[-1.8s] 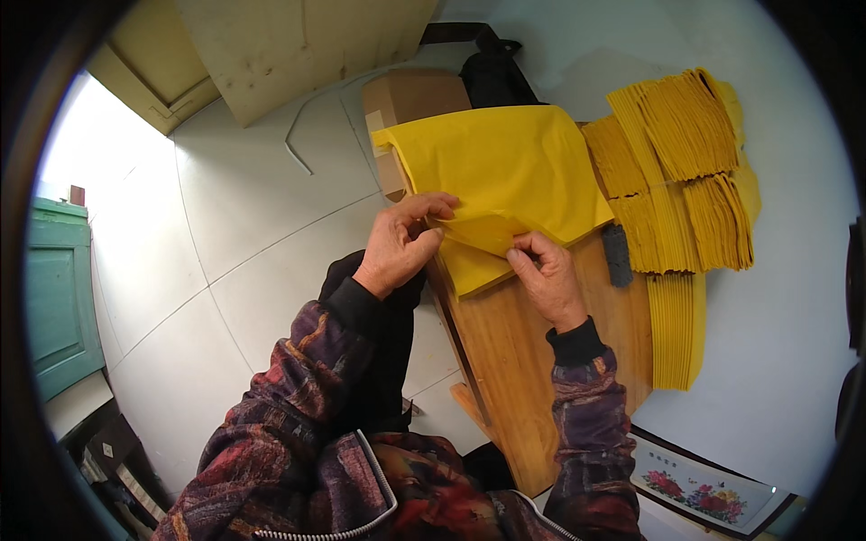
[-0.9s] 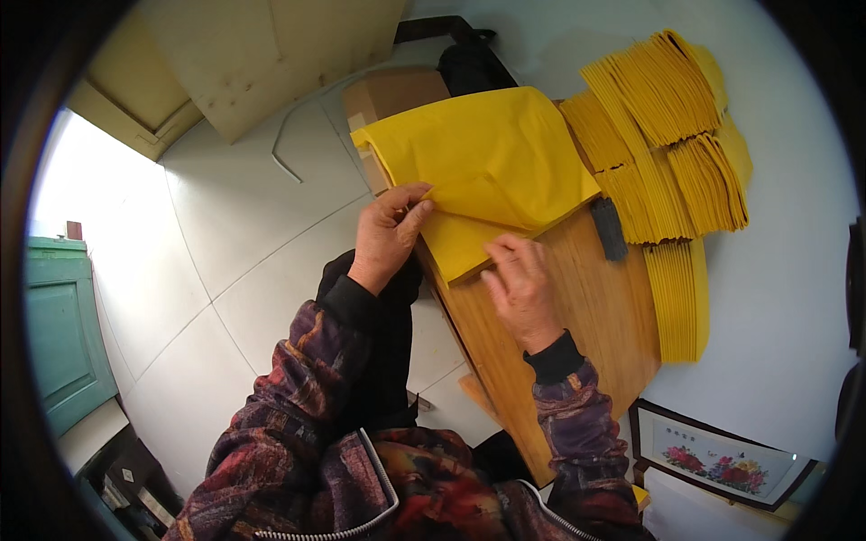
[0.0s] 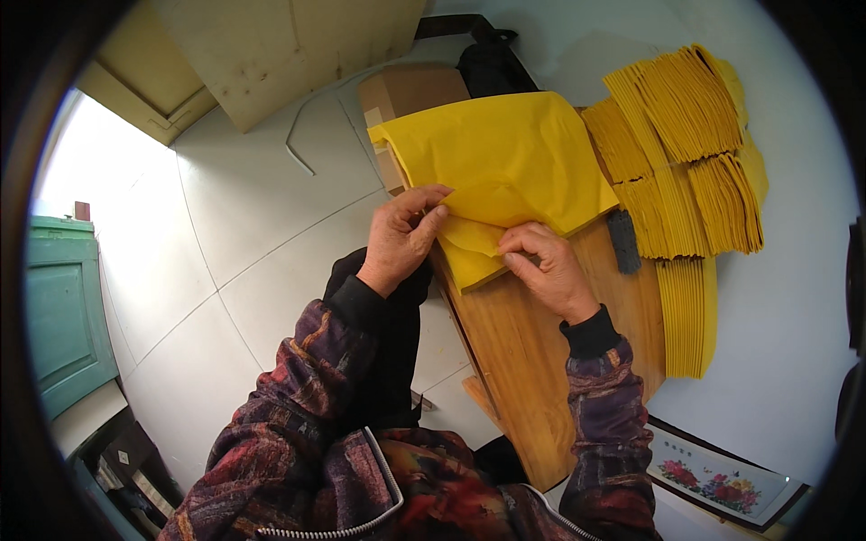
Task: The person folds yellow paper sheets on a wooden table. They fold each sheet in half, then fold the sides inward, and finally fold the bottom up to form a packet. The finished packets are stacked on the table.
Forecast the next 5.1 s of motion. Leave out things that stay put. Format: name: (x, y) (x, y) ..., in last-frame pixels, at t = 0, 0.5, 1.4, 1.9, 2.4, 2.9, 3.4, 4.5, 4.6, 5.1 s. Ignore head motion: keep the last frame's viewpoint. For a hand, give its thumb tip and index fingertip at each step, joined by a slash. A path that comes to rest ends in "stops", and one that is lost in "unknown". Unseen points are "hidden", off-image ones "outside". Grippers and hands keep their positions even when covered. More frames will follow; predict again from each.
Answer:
left hand: (444, 209)/(447, 198) (447, 219)/(449, 201) (444, 210)/(447, 199) (444, 210)/(447, 200) (449, 224)/(448, 206) (445, 213)/(445, 202) (439, 217)/(442, 204) (431, 211)/(432, 202) (429, 211)/(431, 201) (428, 229)/(432, 220)
right hand: (508, 257)/(507, 252) (517, 233)/(519, 229) (506, 261)/(508, 258) (506, 260)/(511, 259) (513, 237)/(518, 241) (498, 276)/(496, 260) (496, 270)/(498, 266) (582, 189)/(600, 172) (579, 163)/(597, 151) (569, 191)/(588, 177)

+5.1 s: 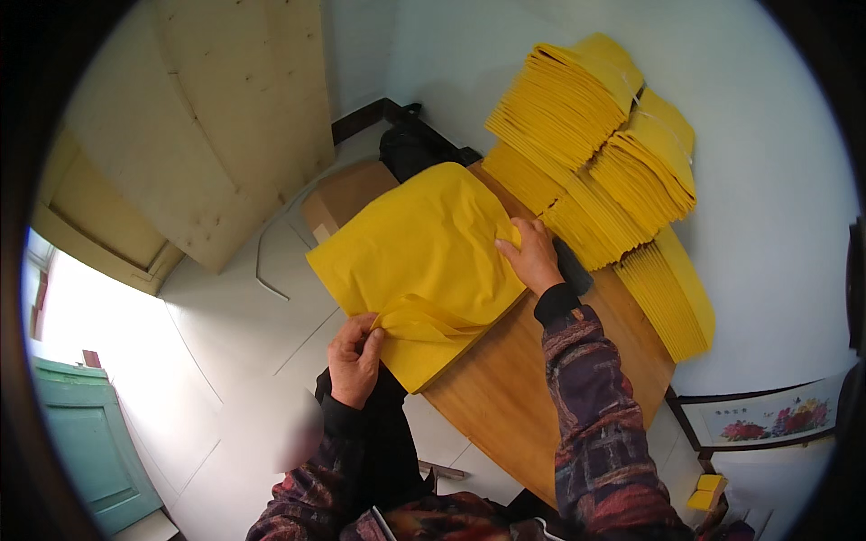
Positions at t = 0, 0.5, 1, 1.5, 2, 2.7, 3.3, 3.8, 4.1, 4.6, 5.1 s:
left hand: (378, 331)/(380, 321) (373, 331)/(376, 322) (372, 323)/(377, 314) (389, 321)/(391, 312) (394, 323)/(392, 315) (391, 327)/(391, 317) (396, 348)/(389, 318) (396, 330)/(393, 319) (394, 328)/(392, 319) (393, 329)/(391, 319) (389, 344)/(391, 330)
right hand: (499, 243)/(514, 221) (560, 284)/(569, 267) (573, 296)/(574, 289) (457, 384)/(453, 367) (459, 361)/(450, 353) (458, 356)/(459, 350) (452, 341)/(455, 338) (467, 358)/(463, 344) (459, 365)/(447, 347) (457, 360)/(456, 356) (460, 353)/(461, 350)

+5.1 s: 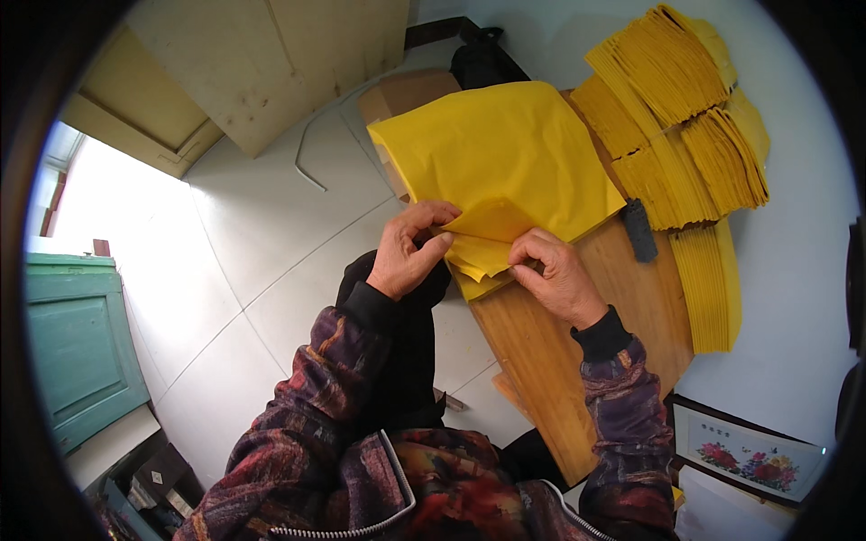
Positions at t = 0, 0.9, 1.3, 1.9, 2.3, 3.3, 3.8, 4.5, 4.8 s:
left hand: (446, 240)/(450, 227) (451, 223)/(451, 216) (451, 226)/(453, 217) (441, 226)/(445, 219) (446, 222)/(446, 216) (452, 226)/(452, 216) (442, 249)/(451, 226) (452, 238)/(455, 222) (452, 228)/(450, 217)
right hand: (518, 267)/(520, 263) (513, 274)/(518, 265) (511, 273)/(514, 269) (600, 251)/(607, 242) (635, 248)/(641, 245) (516, 268)/(516, 262) (516, 260)/(519, 254) (515, 260)/(519, 248) (514, 273)/(512, 255)

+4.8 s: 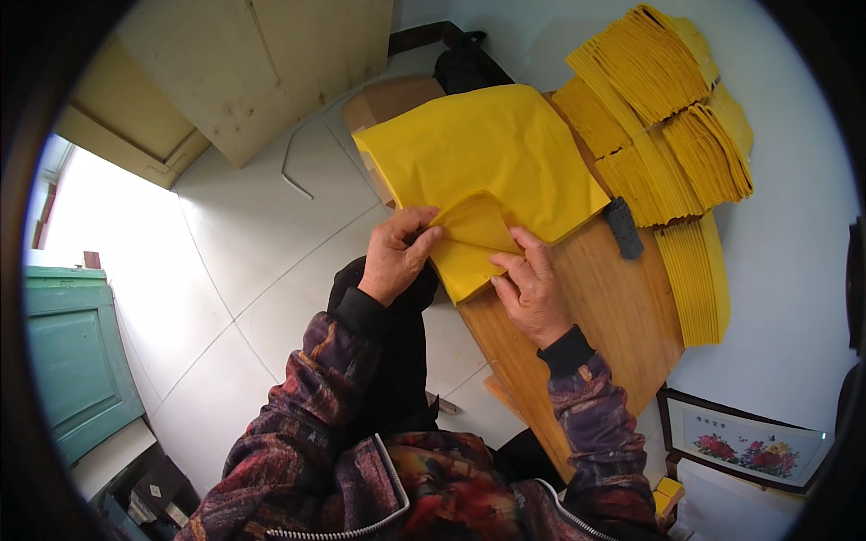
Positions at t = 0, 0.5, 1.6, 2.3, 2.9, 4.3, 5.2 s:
left hand: (438, 233)/(435, 222) (438, 232)/(437, 219) (438, 237)/(439, 224) (441, 233)/(438, 223) (440, 230)/(438, 221) (434, 256)/(439, 228) (438, 230)/(442, 221)

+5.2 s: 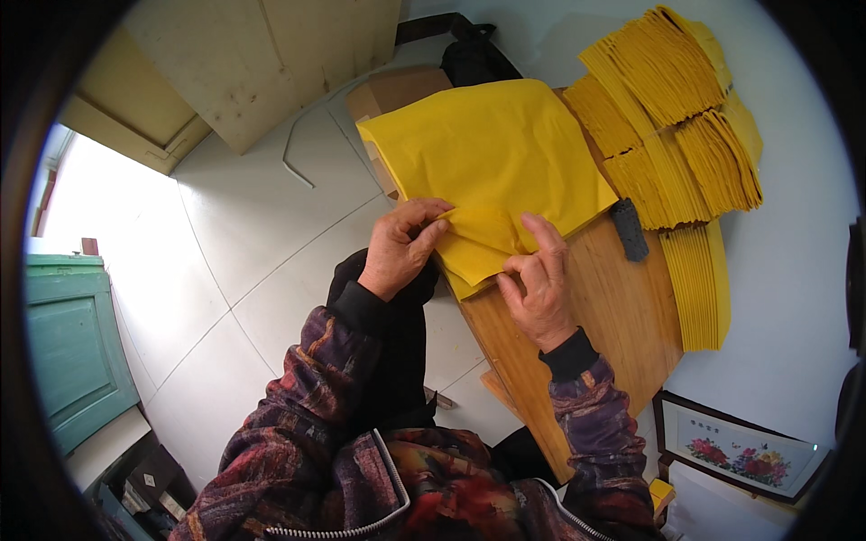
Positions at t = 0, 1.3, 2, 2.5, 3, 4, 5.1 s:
right hand: (504, 271)/(510, 265) (504, 270)/(518, 246) (501, 267)/(503, 263) (504, 268)/(510, 251) (503, 269)/(506, 260) (500, 270)/(504, 267) (607, 260)/(616, 249)

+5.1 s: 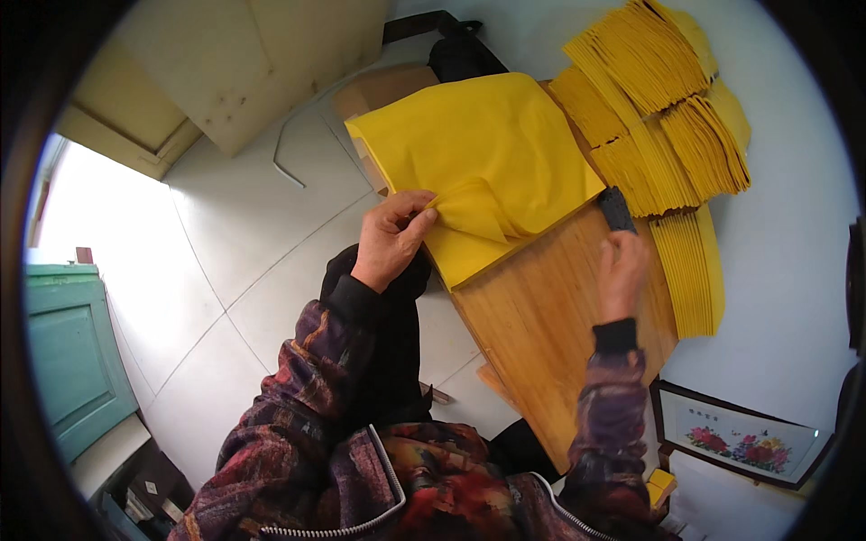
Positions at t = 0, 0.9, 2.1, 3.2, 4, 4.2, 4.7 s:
right hand: (597, 248)/(606, 237) (495, 261)/(493, 254) (497, 252)/(498, 245) (502, 225)/(507, 223) (490, 266)/(489, 259) (491, 261)/(493, 256) (495, 248)/(500, 246)

